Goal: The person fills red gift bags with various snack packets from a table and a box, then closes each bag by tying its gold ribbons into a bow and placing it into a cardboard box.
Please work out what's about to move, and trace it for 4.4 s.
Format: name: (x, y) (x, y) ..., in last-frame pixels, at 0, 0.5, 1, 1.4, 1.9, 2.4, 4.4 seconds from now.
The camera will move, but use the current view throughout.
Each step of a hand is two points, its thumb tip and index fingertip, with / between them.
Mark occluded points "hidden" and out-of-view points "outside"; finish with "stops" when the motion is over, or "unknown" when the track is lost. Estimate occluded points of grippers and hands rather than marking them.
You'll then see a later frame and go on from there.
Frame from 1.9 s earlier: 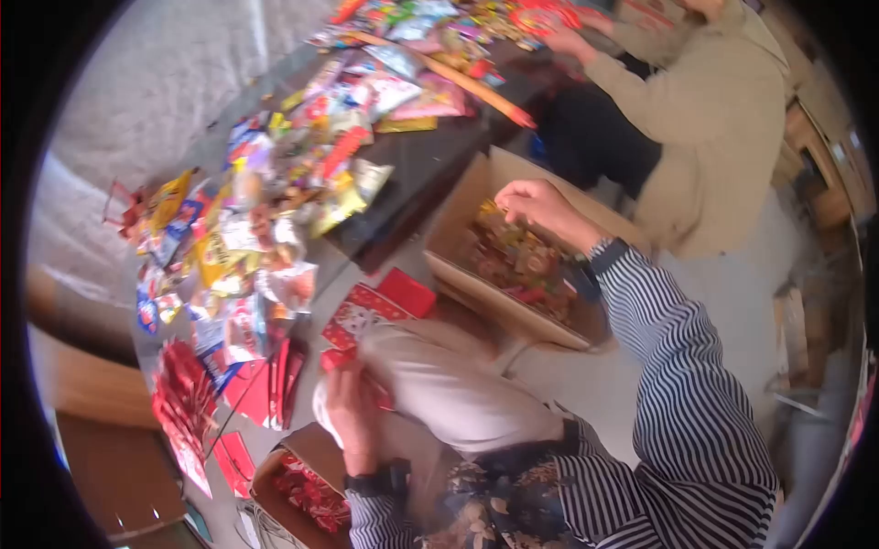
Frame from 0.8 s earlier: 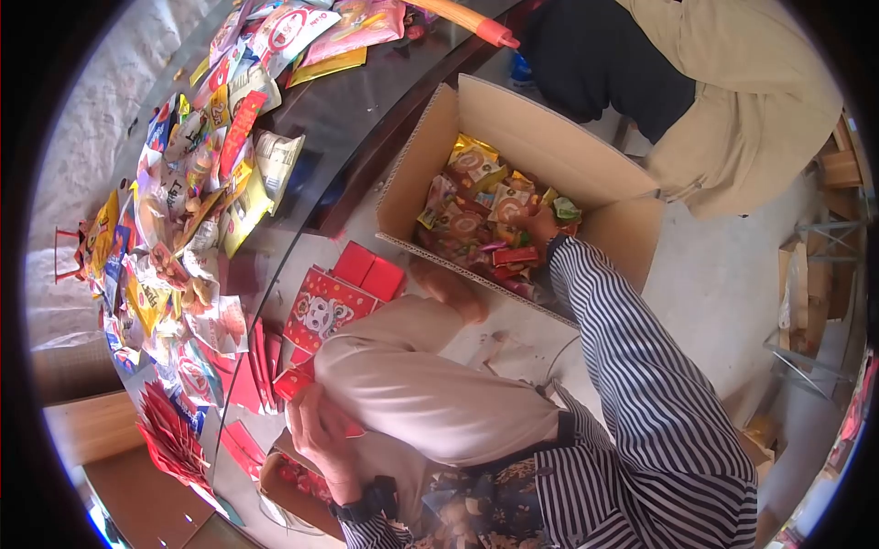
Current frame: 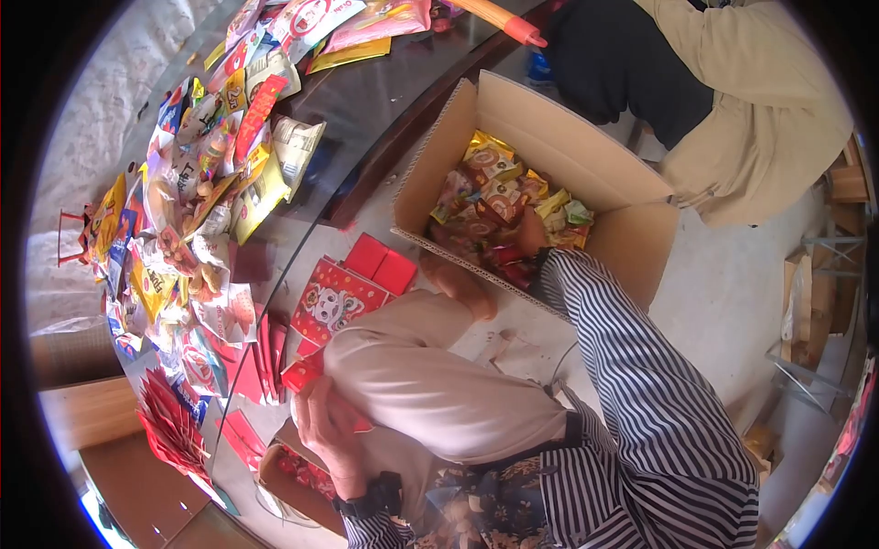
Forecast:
red gift bag: (310, 377) (311, 382) (318, 398) (315, 403) (315, 404) (314, 381) (317, 394)
small white and red snack packet: hidden hidden (539, 197) (319, 49) (335, 76) stops
small green snack packet: hidden hidden (548, 225) (365, 75) (300, 105) stops
bunch of cream and maroon snack packets: hidden hidden hidden hidden hidden (550, 260) (552, 198)
left hand: (329, 402)/(324, 378) (333, 405)/(326, 383) (330, 406)/(327, 393) (333, 410)/(328, 397) (328, 413)/(325, 400) (334, 401)/(328, 383) (330, 403)/(328, 390)
right hand: (499, 235)/(521, 215) (526, 234)/(528, 226) (559, 223)/(557, 201) (361, 59)/(362, 37) (501, 126)/(490, 119) (556, 284)/(547, 247) (564, 243)/(557, 216)

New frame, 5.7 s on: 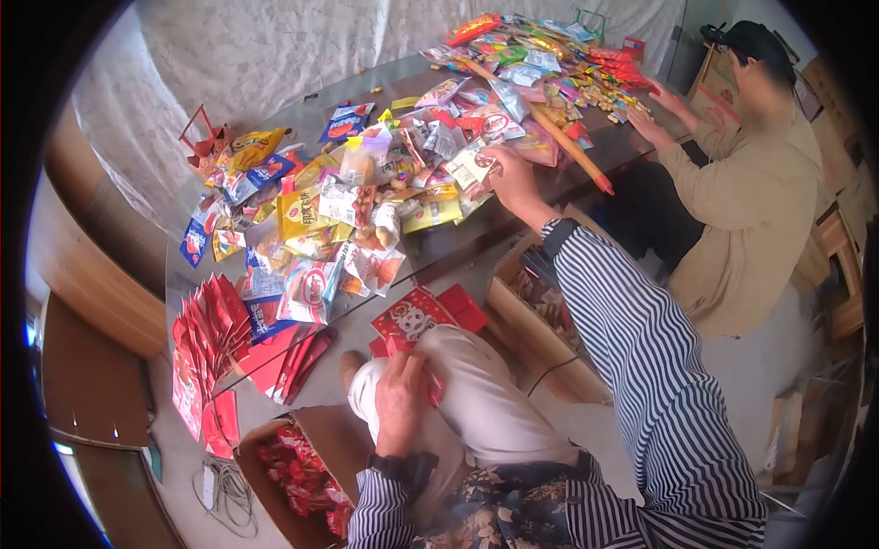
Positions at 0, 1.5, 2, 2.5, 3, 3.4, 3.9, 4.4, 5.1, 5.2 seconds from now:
red gift bag: (411, 358) (410, 340) (412, 341) (408, 354) (402, 371) (406, 369) (412, 359) (414, 343) stops
brown and cream snack packet with round logo: hidden (549, 293) (551, 283) (539, 249) (307, 222) (312, 269) stops
brown and yellow snack packet with round logo: hidden hidden hidden hidden (307, 200) (270, 228) stops
right hand: (493, 175)/(484, 153) (548, 299)/(550, 271) (550, 286)/(559, 270) (546, 274)/(553, 239) (345, 240)/(324, 199) (388, 251)/(367, 237) (557, 271)/(557, 259) (553, 321)/(556, 289) (536, 315)/(538, 285) (532, 315)/(535, 286)

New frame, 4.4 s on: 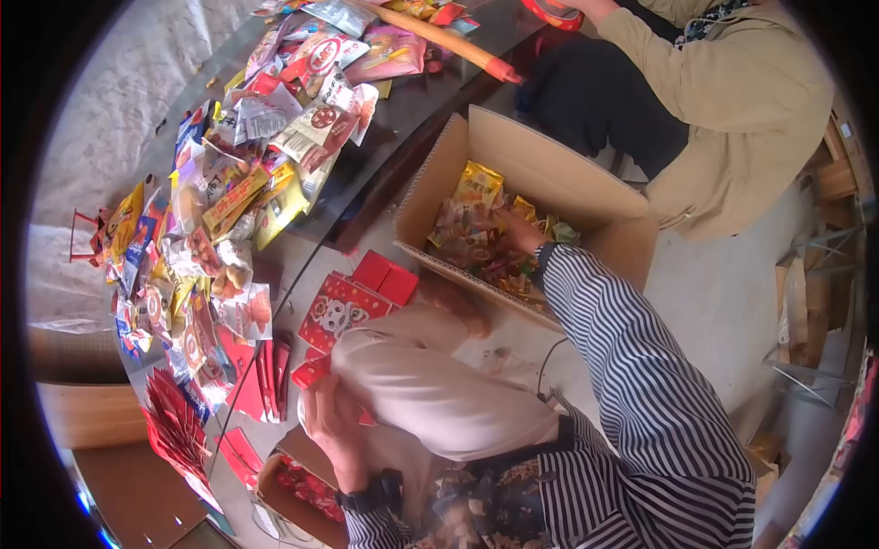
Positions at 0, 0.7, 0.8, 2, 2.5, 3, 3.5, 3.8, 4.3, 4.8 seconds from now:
red gift bag: (319, 376) (317, 369) (317, 370) (317, 374) (317, 373) (320, 387) (322, 411) (320, 417) (323, 419) (300, 430)
bunch of clear and brown snack packets: hidden hidden hidden (474, 237) (485, 219) (479, 199) (207, 232) (176, 244) (187, 277) (187, 277)
white snack packet with orange picture: hidden hidden hidden hidden (480, 187) (458, 130) (171, 130) (162, 152) (164, 198) (164, 198)
left hand: (338, 395)/(334, 378) (332, 392)/(332, 373) (332, 393)/(331, 374) (331, 394)/(330, 374) (335, 395)/(333, 376) (337, 398)/(334, 385) (336, 412)/(329, 412) (333, 418)/(325, 419) (331, 416)/(324, 420) (295, 430)/(279, 418)
right hand: (499, 249)/(492, 210) (479, 245)/(470, 209) (473, 247)/(466, 212) (468, 237)/(458, 228) (494, 206)/(492, 197) (467, 172)/(468, 155) (179, 204)/(177, 183) (162, 207)/(169, 197) (143, 251)/(150, 231) (297, 397)/(294, 379)

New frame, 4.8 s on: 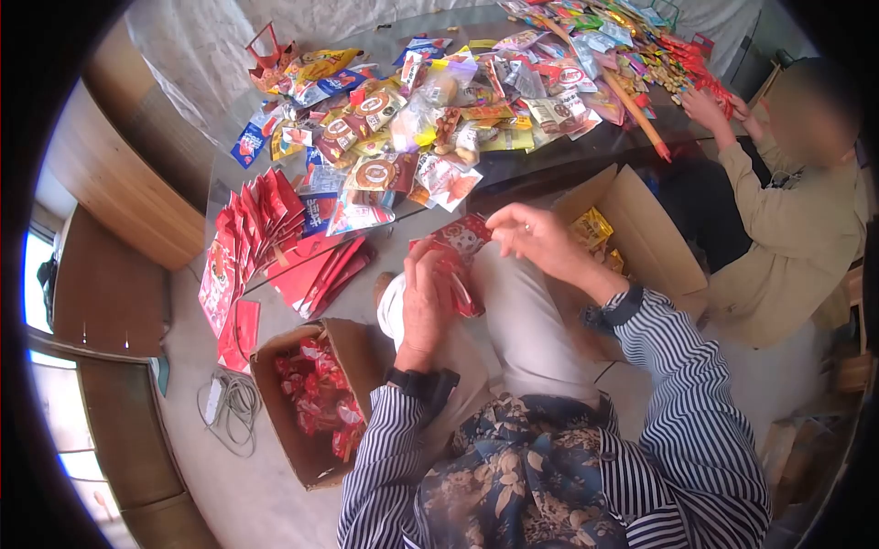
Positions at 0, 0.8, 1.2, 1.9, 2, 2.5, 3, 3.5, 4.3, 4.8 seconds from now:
red gift bag: (448, 274) (463, 306) (455, 311) (463, 351) (461, 344) (433, 326) (413, 288) (420, 288) (402, 293) (395, 297)
left hand: (439, 273)/(442, 253) (436, 345)/(450, 325) (443, 334)/(455, 317) (451, 337)/(468, 323) (450, 345)/(468, 332) (417, 336)/(424, 323) (406, 315)/(409, 301) (415, 304)/(413, 297) (396, 315)/(395, 306) (389, 317)/(388, 309)
right hand: (497, 235)/(491, 228) (491, 281)/(494, 272) (497, 288)/(496, 282) (449, 311)/(449, 315) (455, 325)/(455, 326) (461, 304)/(452, 300) (465, 185)/(463, 197) (467, 171)/(460, 174) (488, 215)/(492, 221) (440, 276)/(440, 258)

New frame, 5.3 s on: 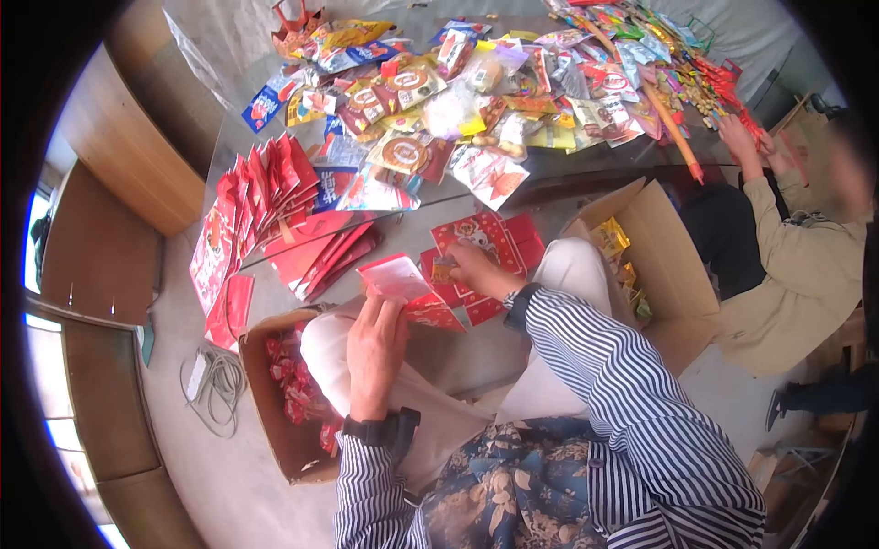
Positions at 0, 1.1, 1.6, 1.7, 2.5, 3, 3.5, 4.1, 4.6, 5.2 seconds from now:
red gift bag: (408, 291) (416, 295) (395, 284) (393, 284) (407, 284) (425, 299) (417, 300) (431, 303) stops
brown and cream snack packet with round logo: (411, 154) (411, 154) (411, 154) (411, 154) (411, 154) (411, 154) (407, 138) (428, 239) (437, 263) hidden
stack of flat red gift bags with cartoon print: (483, 247) (483, 247) (483, 254) (474, 254) (469, 263) stops
left hand: (401, 314)/(401, 304) (408, 316)/(406, 305) (386, 311)/(385, 300) (384, 310)/(382, 300) (401, 307)/(399, 295) (420, 307)/(419, 296) (413, 313)/(411, 306) (423, 311)/(427, 296) (428, 319)/(431, 305) (421, 319)/(423, 307)
right hand: (452, 271)/(450, 257) (548, 218)/(551, 214) (516, 244)/(518, 226) (517, 245)/(514, 226) (531, 239)/(529, 235) (474, 187)/(477, 166) (425, 137)/(428, 130) (465, 198)/(463, 190) (465, 235)/(469, 232) (414, 225)/(420, 196)

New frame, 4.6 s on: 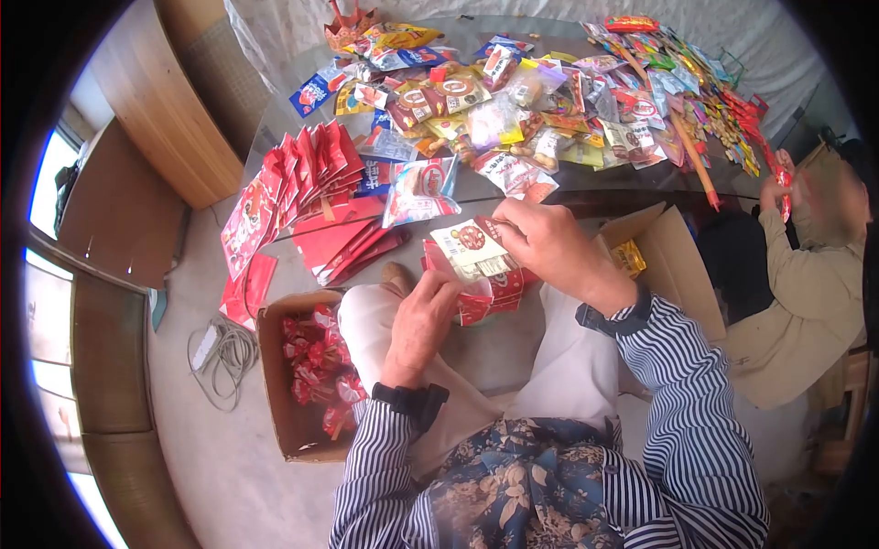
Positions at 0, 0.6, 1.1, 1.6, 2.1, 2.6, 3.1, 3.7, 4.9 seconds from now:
red gift bag: (460, 284) (459, 290) (454, 290) (462, 289) (471, 288) (471, 288) (473, 288) (492, 289) (492, 291)
light blue and white snack packet with red logo: (422, 191) (423, 190) (428, 165) (465, 69) stops
left hand: (455, 304)/(460, 290) (448, 303)/(453, 292) (448, 306)/(450, 293) (456, 303)/(458, 292) (464, 297)/(467, 286) (464, 295)/(468, 287) (464, 297)/(468, 287) (475, 297)/(482, 289) (475, 296)/(481, 289)
right hand: (501, 226)/(506, 224) (453, 215)/(462, 190) (457, 180)/(463, 178) (569, 138)/(564, 131) (570, 184)/(571, 174) (553, 171)/(556, 161) (549, 170)/(550, 157) (564, 242)/(570, 258) (564, 238)/(561, 259)

